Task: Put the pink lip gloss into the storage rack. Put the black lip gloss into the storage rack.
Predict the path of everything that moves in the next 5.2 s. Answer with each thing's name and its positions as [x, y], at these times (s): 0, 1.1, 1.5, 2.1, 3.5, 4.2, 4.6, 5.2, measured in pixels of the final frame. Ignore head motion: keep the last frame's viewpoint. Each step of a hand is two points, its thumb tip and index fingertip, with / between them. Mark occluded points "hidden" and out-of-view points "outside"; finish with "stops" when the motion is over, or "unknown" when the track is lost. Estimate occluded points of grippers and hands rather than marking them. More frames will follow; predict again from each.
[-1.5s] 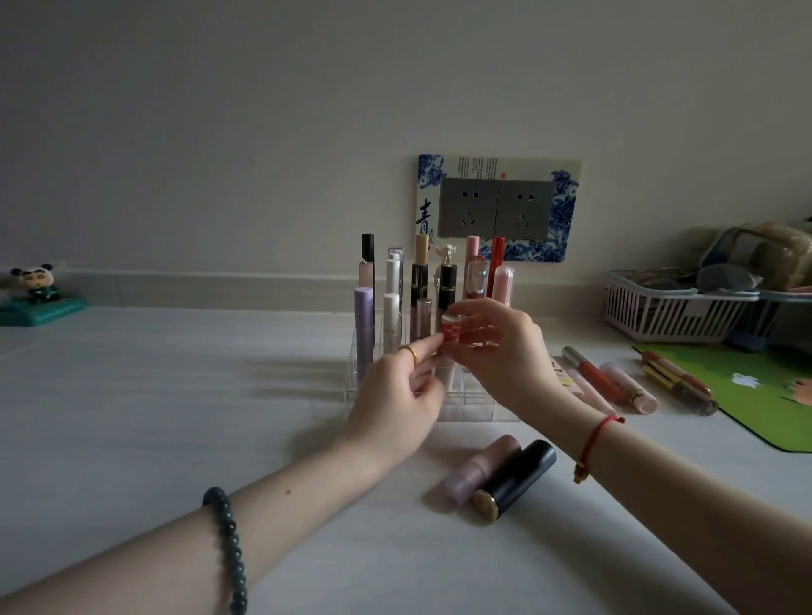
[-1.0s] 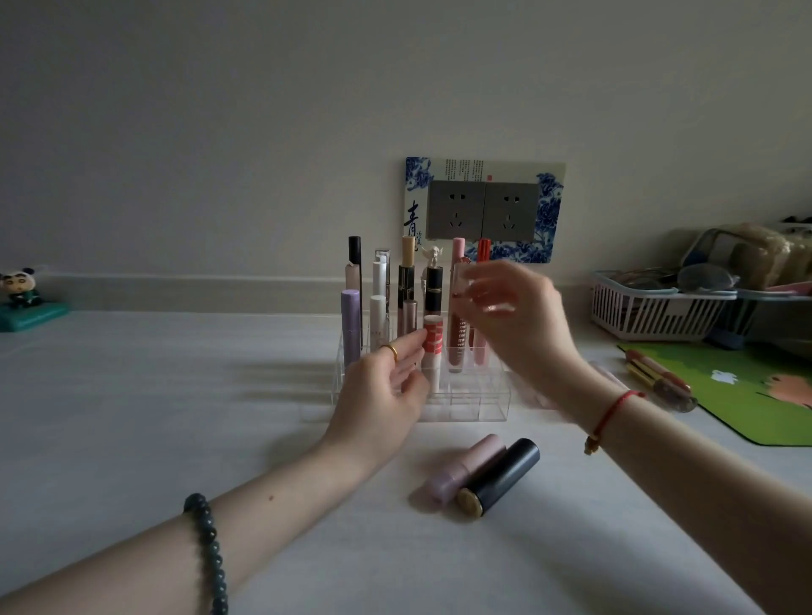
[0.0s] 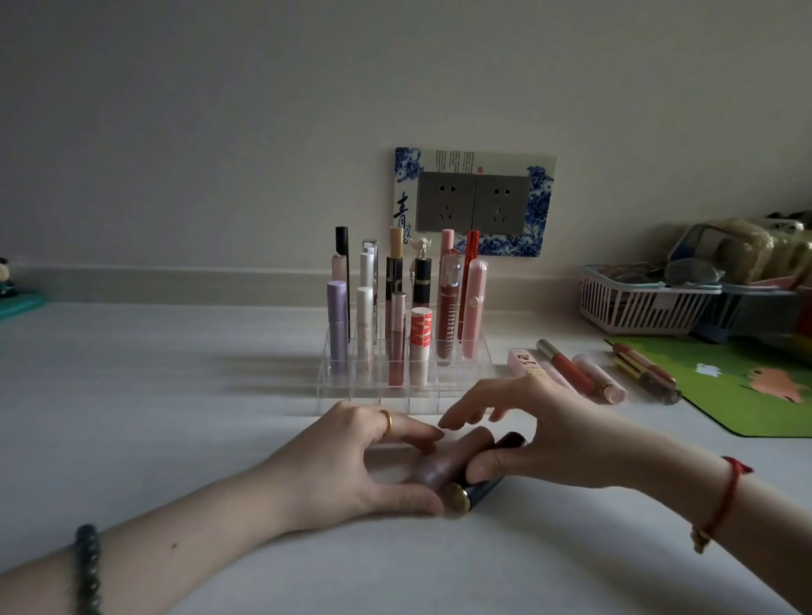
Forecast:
pink lip gloss: [453, 459] [462, 295] [454, 316] [451, 335] stops
black lip gloss: [490, 470] [490, 470] [490, 470] [490, 470] [458, 421] [460, 366] [490, 312] [484, 322]
left hand: [454, 514]/[455, 432] [454, 324]/[455, 279] [449, 355]/[444, 302] [451, 365]/[447, 310] [435, 430]/[454, 397] [439, 404]/[450, 372] [477, 354]/[483, 304] [488, 368]/[476, 303]
right hand: [458, 471]/[431, 420] [451, 308]/[451, 294] [447, 320]/[449, 310] [446, 334]/[443, 334] [440, 430]/[415, 406] [465, 370]/[464, 330] [489, 313]/[496, 269] [481, 318]/[488, 283]

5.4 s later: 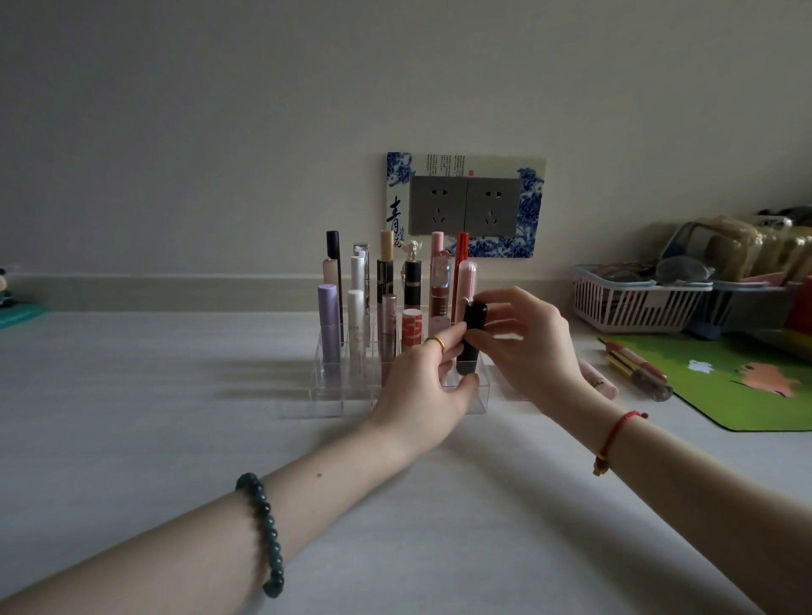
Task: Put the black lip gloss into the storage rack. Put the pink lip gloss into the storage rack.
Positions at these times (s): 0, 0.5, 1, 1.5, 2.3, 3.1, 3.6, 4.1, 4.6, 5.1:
pink lip gloss: [556, 391] [556, 391] [556, 391] hidden hidden [340, 305] [318, 356] [319, 374] stops
left hand: [475, 370]/[465, 309] [471, 373]/[463, 316] [506, 357]/[495, 298] [579, 389]/[550, 336] [590, 351]/[569, 302] [348, 304]/[344, 279] [322, 349]/[321, 334] [321, 360]/[318, 341] [317, 360]/[317, 338] [422, 342]/[429, 304]
right hand: [467, 333]/[471, 300] [461, 347]/[468, 314] [560, 291]/[563, 271] [545, 364]/[543, 352] [551, 345]/[556, 310] [337, 310]/[352, 257] [313, 355]/[325, 318] [317, 363]/[326, 334] [318, 365]/[326, 321] [474, 269]/[470, 247]

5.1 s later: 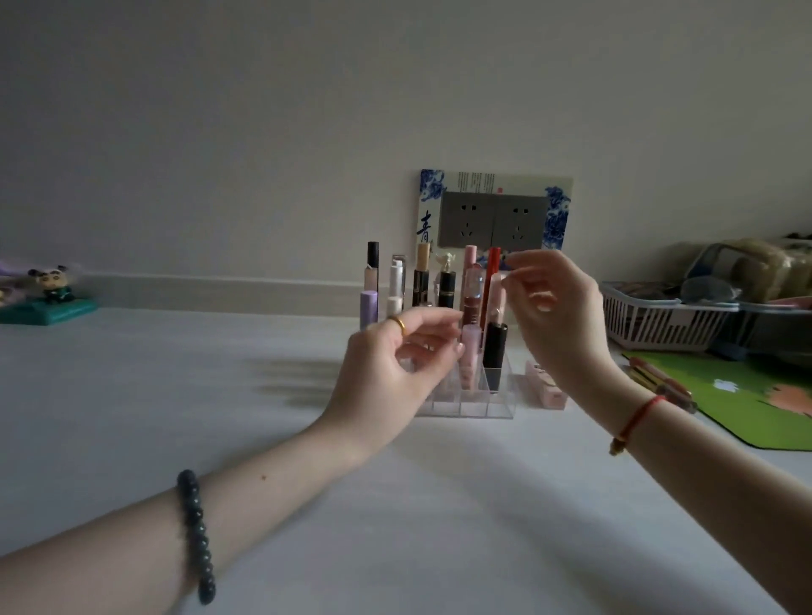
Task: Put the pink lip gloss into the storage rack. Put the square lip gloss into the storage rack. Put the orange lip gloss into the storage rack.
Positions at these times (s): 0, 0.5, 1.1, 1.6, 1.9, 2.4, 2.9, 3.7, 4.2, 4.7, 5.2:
square pink lip gloss with cartoon print: [546, 385] [553, 377] [561, 369] [507, 313] [404, 319] [395, 338] [391, 355] [394, 368] stops
orange lip gloss with silver cap: [585, 377] [585, 377] [585, 377] [585, 377] [585, 377] [585, 377] [585, 377] [585, 377] [586, 373] [580, 347] [453, 292]
left hand: [462, 346]/[469, 311] [569, 396]/[566, 357] [561, 395]/[569, 350] [512, 368]/[490, 269] [401, 330]/[395, 275] [376, 348]/[386, 309] [369, 356]/[381, 315] [371, 362]/[359, 303] [395, 398]/[352, 331] [393, 405]/[365, 346] [393, 400]/[370, 346]
right hand: [508, 281]/[506, 261] [555, 360]/[534, 343] [555, 357]/[548, 336] [513, 289]/[502, 257] [405, 302]/[405, 264] [394, 325]/[397, 290] [394, 339]/[394, 305] [453, 282]/[444, 263] [567, 357]/[578, 351] [571, 341]/[570, 332] [455, 291]/[457, 267]

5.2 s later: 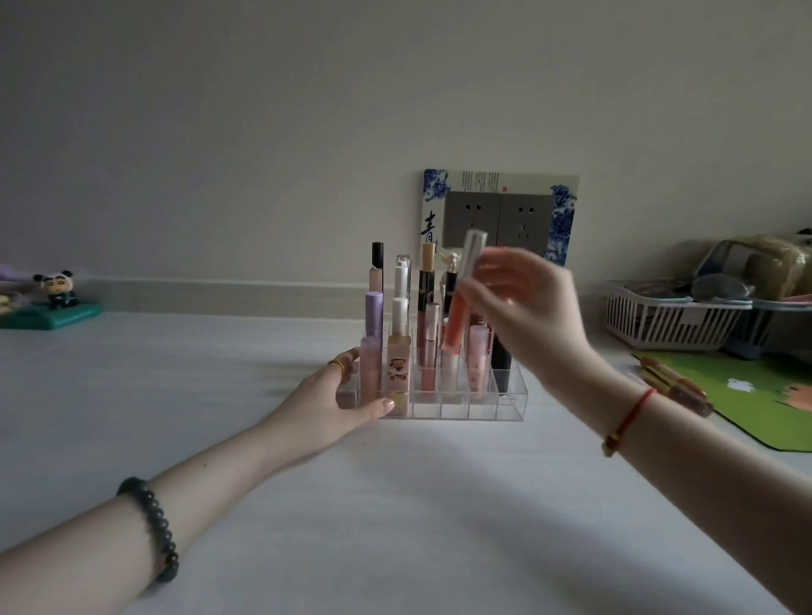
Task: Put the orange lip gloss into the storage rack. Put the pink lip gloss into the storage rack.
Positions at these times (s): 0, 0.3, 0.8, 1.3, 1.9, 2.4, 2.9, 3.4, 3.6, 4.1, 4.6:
orange lip gloss with silver cap: [462, 292] [434, 341] [426, 360] [438, 350] stops
pink lip gloss with gold lettering: [636, 392] [636, 392] [636, 392] [636, 392] [636, 392] [646, 396] [584, 325] [473, 339] [465, 350] [457, 376] [457, 379]
left hand: [400, 403]/[376, 348] [400, 404]/[373, 349] [395, 399]/[377, 348] [393, 364]/[339, 309] [644, 366]/[617, 333] [626, 332]/[618, 379] [565, 305]/[566, 292] [451, 387]/[479, 332] [447, 396]/[467, 335] [449, 406]/[464, 357] [467, 390]/[485, 333]
right hand: [462, 291]/[465, 267] [433, 336]/[436, 310] [423, 355]/[438, 323] [502, 295]/[514, 266] [614, 366]/[620, 351] [608, 369]/[624, 359] [560, 333]/[564, 285] [463, 344]/[468, 307] [456, 353]/[463, 316] [450, 354]/[457, 345] [492, 334]/[492, 308]

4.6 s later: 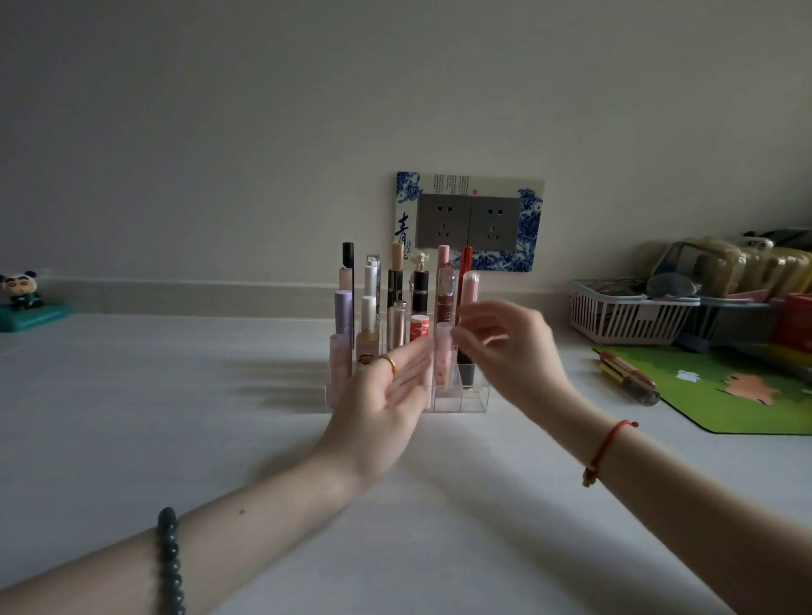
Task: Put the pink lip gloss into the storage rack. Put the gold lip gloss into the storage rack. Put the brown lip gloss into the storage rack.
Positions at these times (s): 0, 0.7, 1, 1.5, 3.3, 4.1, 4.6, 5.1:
gold-capped lip gloss: [629, 382] [629, 382] [623, 373] [610, 365] [448, 364] [447, 372] stops
brown and pink lip gloss: [627, 368] [627, 368] [627, 368] [627, 368] [627, 368] [627, 368] [621, 363] [605, 339]
left hand: [429, 383]/[446, 328] [589, 321]/[609, 348] [591, 323]/[593, 357] [578, 317]/[592, 342] [428, 329]/[448, 325] [547, 306]/[552, 317] [585, 321]/[593, 348] [571, 297]/[586, 312]
right hand: [455, 330]/[455, 305] [627, 352]/[628, 344] [624, 369]/[619, 365] [602, 374]/[600, 358] [444, 363]/[447, 353] [582, 319]/[582, 313] [612, 351]/[620, 355] [588, 323]/[588, 323]

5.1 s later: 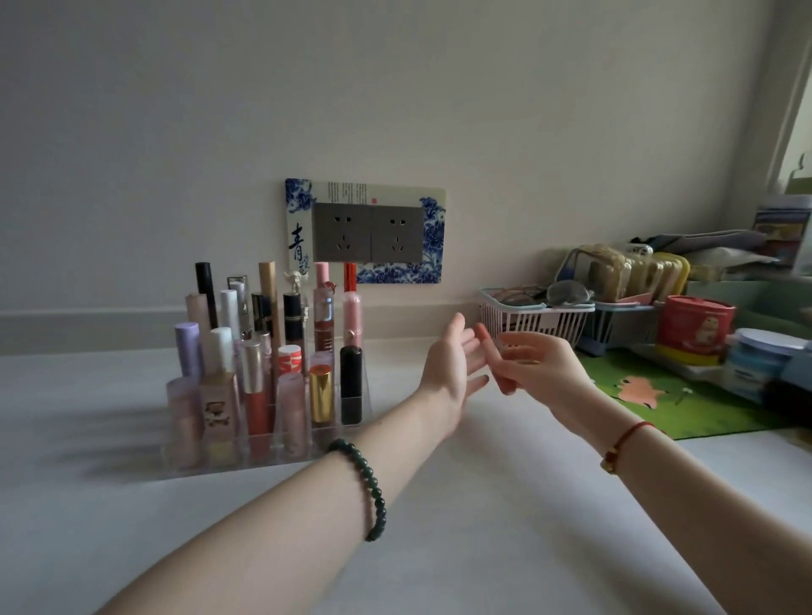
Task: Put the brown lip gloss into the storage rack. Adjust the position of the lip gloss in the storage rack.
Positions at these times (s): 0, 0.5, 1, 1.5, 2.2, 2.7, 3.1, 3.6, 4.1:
brown and pink lip gloss: [495, 359] [357, 347] [347, 391] [344, 401] stops
left hand: [460, 315]/[481, 328] [320, 309]/[367, 303] [313, 358]/[355, 347] [289, 332]/[335, 323] [196, 406]/[173, 385] [202, 410]/[183, 406] [166, 399]/[173, 409] [153, 385]/[168, 416] [136, 386]/[168, 416]
right hand: [478, 342]/[482, 340] [356, 341]/[365, 314] [350, 377]/[356, 361] [345, 392]/[354, 374] [343, 403]/[354, 373] [351, 373]/[366, 338] [274, 299]/[259, 286] [255, 338]/[237, 331] [261, 293]/[245, 285]

